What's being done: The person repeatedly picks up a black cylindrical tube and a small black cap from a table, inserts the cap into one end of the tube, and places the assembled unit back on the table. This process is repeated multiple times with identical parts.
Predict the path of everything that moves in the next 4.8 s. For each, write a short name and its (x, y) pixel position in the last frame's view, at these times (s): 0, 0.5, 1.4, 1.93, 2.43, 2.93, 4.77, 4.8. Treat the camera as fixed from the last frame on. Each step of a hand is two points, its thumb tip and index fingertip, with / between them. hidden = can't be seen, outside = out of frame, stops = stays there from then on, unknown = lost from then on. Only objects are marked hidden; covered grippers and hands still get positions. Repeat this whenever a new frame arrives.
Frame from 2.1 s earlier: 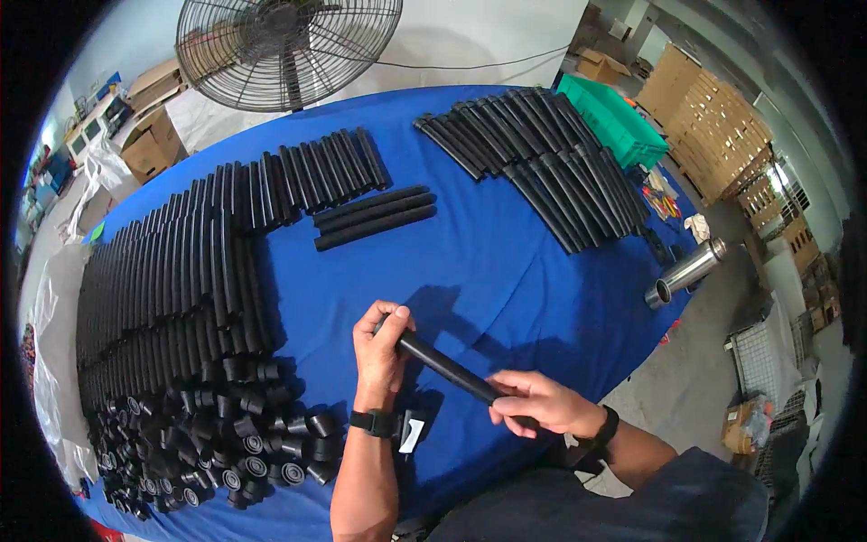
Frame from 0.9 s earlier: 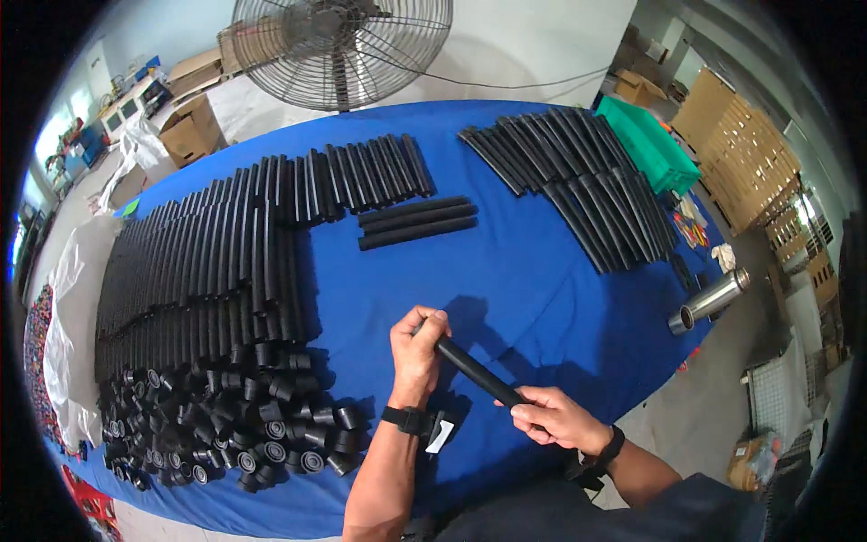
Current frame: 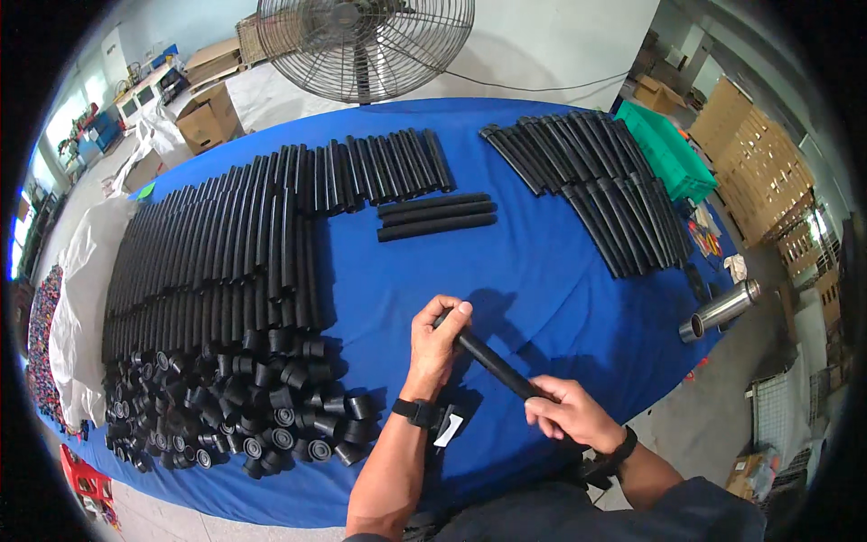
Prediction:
black tube with end cap: (499, 369) (498, 371) (534, 340) (596, 140) (588, 148) hidden hidden hidden
black cylindrical tube: (438, 228) (438, 228) (438, 228) (438, 228) (438, 228) (438, 228) (503, 343) (502, 343)
left hand: (466, 304)/(465, 313) (452, 305)/(454, 315) (443, 305)/(465, 286) (472, 319)/(478, 313) (478, 322)/(481, 319) (479, 319)/(484, 321) (291, 404)/(310, 365) (290, 405)/(309, 365)
right hand: (530, 399)/(515, 395) (525, 396)/(523, 409) (569, 369)/(553, 373) (597, 145)/(605, 146) (588, 153)/(599, 149) (511, 193)/(506, 178) (515, 363)/(528, 348) (515, 363)/(528, 348)

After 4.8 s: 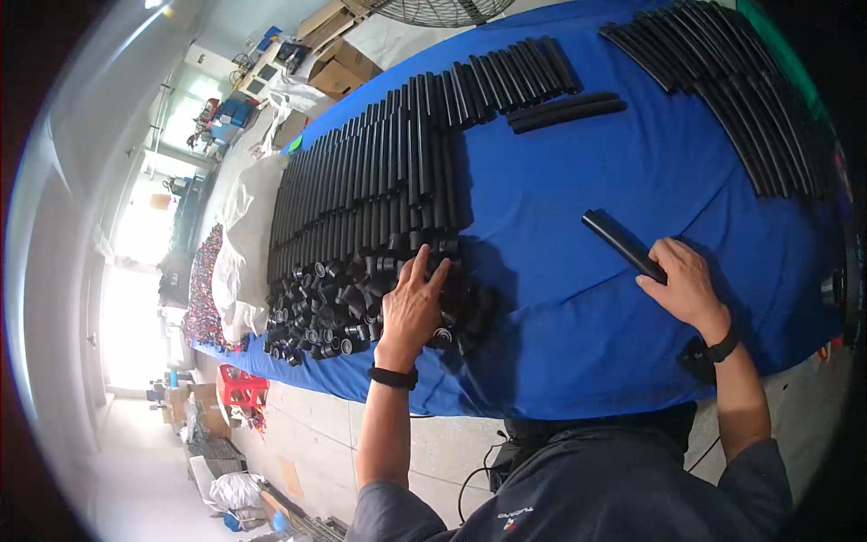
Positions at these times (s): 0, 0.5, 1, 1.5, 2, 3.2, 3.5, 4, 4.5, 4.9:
black cylindrical tube: (633, 252) (633, 253) (632, 253) (633, 255) (654, 224) (693, 232) (666, 252) (660, 256) (657, 268) (670, 253)
small black cap: hidden hidden (490, 226) (476, 219) (594, 201) (602, 261) (614, 282) (606, 285) (601, 288) (605, 263)
left hand: (425, 298)/(446, 262) (422, 293)/(441, 260) (497, 258)/(498, 212) (493, 248)/(480, 206) (574, 192)/(594, 190) (614, 233)/(631, 219) (636, 268)/(651, 227) (627, 266)/(645, 234) (621, 271)/(646, 240) (607, 230)/(632, 209)
right hand: (645, 278)/(659, 263) (644, 277)/(658, 264) (644, 278)/(657, 265) (645, 279)/(660, 266) (660, 262)/(672, 254) (690, 239)/(694, 223) (708, 249)/(694, 257) (682, 274)/(694, 241) (678, 299)/(688, 257) (682, 294)/(688, 277)

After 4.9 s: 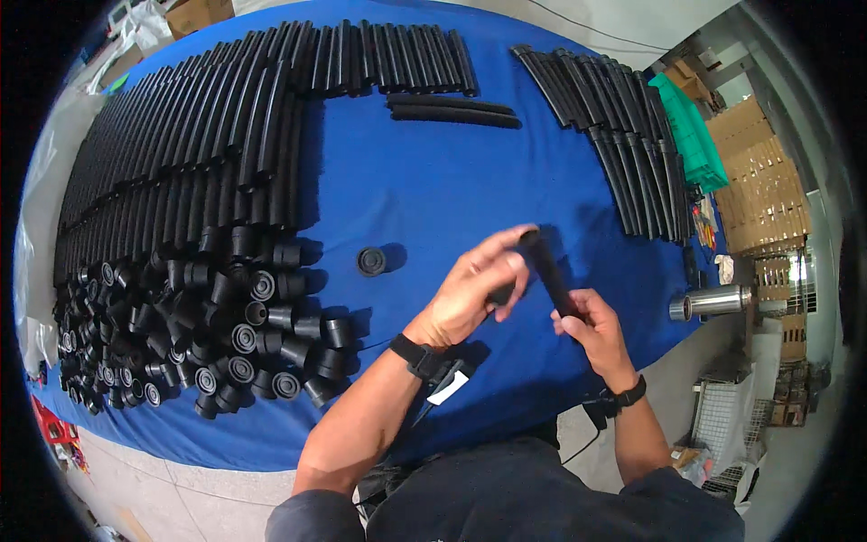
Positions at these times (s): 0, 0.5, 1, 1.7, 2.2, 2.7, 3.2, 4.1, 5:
black cylindrical tube: (553, 280) (552, 283) (554, 304) (498, 326) (497, 325) (511, 318) (491, 329) (506, 320) (515, 328)
small black cap: (500, 291) (489, 256) (471, 250) (456, 252) (455, 254) (464, 256) (445, 266) (454, 257) (452, 254)
left hand: (516, 258)/(533, 236) (467, 222)/(497, 235) (428, 212)/(476, 222) (425, 209)/(469, 236) (433, 214)/(468, 246) (400, 209)/(475, 211) (408, 220)/(456, 247) (477, 223)/(479, 227) (479, 237)/(477, 240)
right hand: (561, 319)/(562, 302) (553, 326)/(565, 310) (564, 334)/(551, 324) (520, 360)/(500, 340) (509, 366)/(503, 328) (525, 361)/(535, 318) (503, 377)/(508, 327) (526, 357)/(523, 328) (541, 359)/(514, 352)

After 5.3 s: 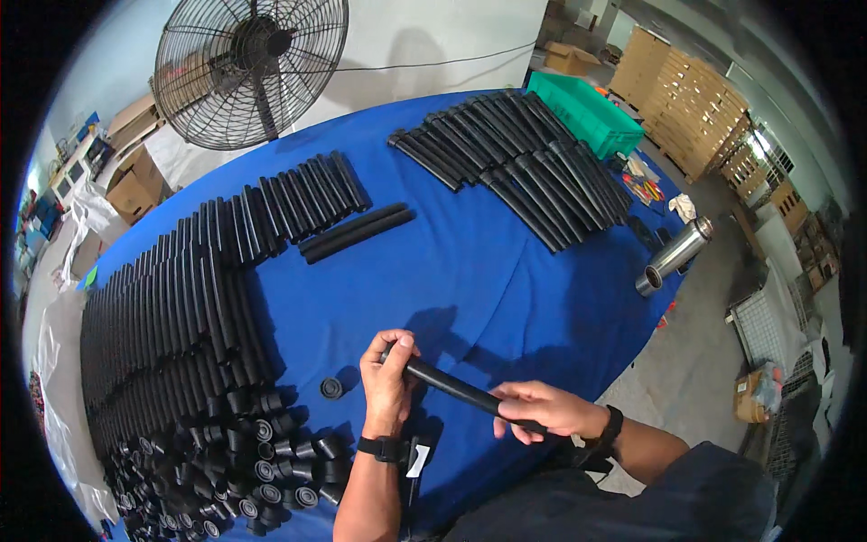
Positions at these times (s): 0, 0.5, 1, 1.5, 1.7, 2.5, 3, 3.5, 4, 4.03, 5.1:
black cylindrical tube: (469, 393) (468, 387) (467, 390) (474, 395) (479, 375) (569, 191) (565, 187) (552, 188) hidden hidden hidden
small black cap: (393, 356) (396, 357) (392, 359) (400, 357) (407, 354) (536, 157) (533, 154) (533, 153) hidden hidden hidden
small black cap: (331, 388) (331, 388) (331, 388) (331, 388) (331, 388) (331, 388) (331, 388) (331, 388) (331, 388) (331, 388) (411, 286)
left hand: (405, 334)/(408, 336) (412, 334)/(415, 335) (407, 334)/(410, 336) (416, 336)/(420, 338) (417, 340)/(422, 331) (421, 342)/(430, 333) (426, 342)/(433, 332) (434, 333)/(443, 326) (490, 402)/(483, 414) (491, 406)/(484, 417) (374, 321)/(381, 302)
right hand: (498, 410)/(483, 410) (500, 408)/(497, 417) (501, 400)/(498, 406) (503, 406)/(495, 422) (505, 395)/(509, 379) (571, 210)/(582, 202) (572, 208)/(579, 196) (554, 198)/(555, 186) (368, 362)/(335, 336) (366, 370)/(334, 347) (413, 295)/(402, 266)

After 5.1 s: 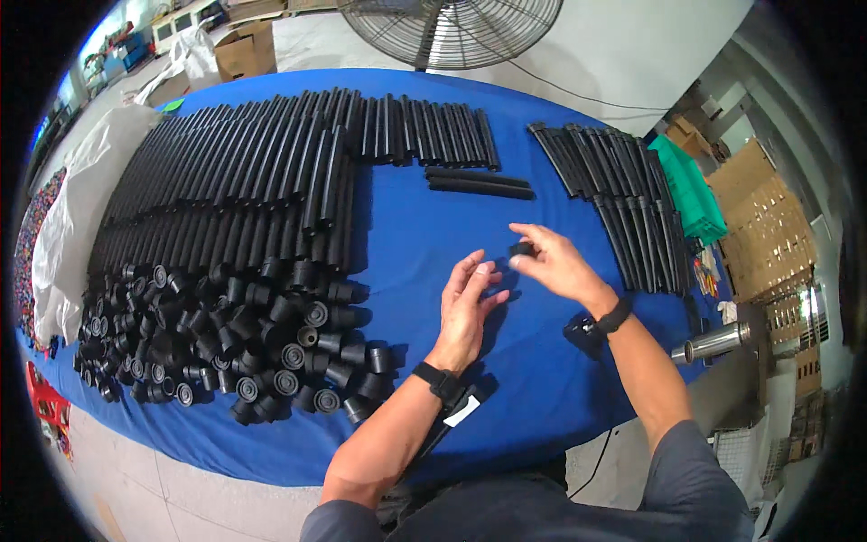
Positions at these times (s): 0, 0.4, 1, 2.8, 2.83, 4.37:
black cylindrical tube: (481, 188) (481, 188) (494, 241) (558, 339) (560, 339) (561, 355)
small black cap: (522, 251) (496, 295) (498, 316) (515, 358) (516, 358) (497, 301)
left hand: (479, 263)/(485, 252) (488, 271)/(506, 271) (505, 292)/(514, 287) (547, 350)/(561, 320) (547, 350)/(561, 321) (479, 270)/(517, 293)
right hand: (515, 260)/(514, 231) (505, 207)/(503, 178) (507, 251)/(507, 235) (564, 369)/(575, 356) (564, 365)/(579, 348) (568, 374)/(565, 373)

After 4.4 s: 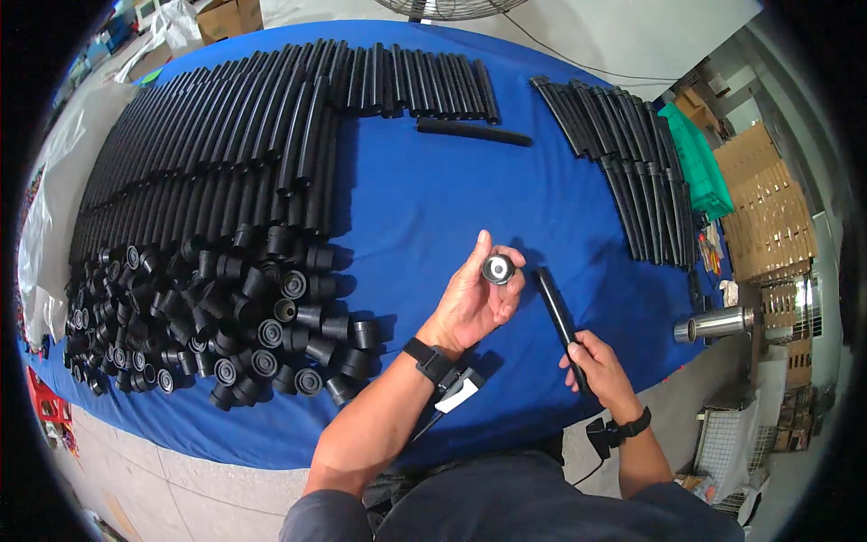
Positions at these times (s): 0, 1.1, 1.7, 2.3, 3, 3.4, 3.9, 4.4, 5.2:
black cylindrical tube: (564, 327) (513, 334) (521, 322) (506, 338) (511, 337) (533, 347) (532, 326) (537, 339) (534, 324)
small black cap: (497, 268) (478, 260) (480, 262) (466, 275) (464, 276) (481, 274) (478, 264) stops
left hand: (477, 231)/(519, 259) (470, 229)/(491, 253) (429, 220)/(491, 226) (432, 230)/(475, 256) (436, 225)/(476, 246) (496, 247)/(495, 259) (498, 251)/(493, 252) (498, 249)/(495, 248) (506, 256)/(498, 246)
right hand: (570, 347)/(566, 346) (522, 364)/(507, 356) (532, 360)/(539, 328) (510, 385)/(517, 336) (512, 376)/(524, 331) (553, 371)/(521, 366) (543, 366)/(539, 353) (559, 367)/(533, 372) (550, 363)/(545, 352)

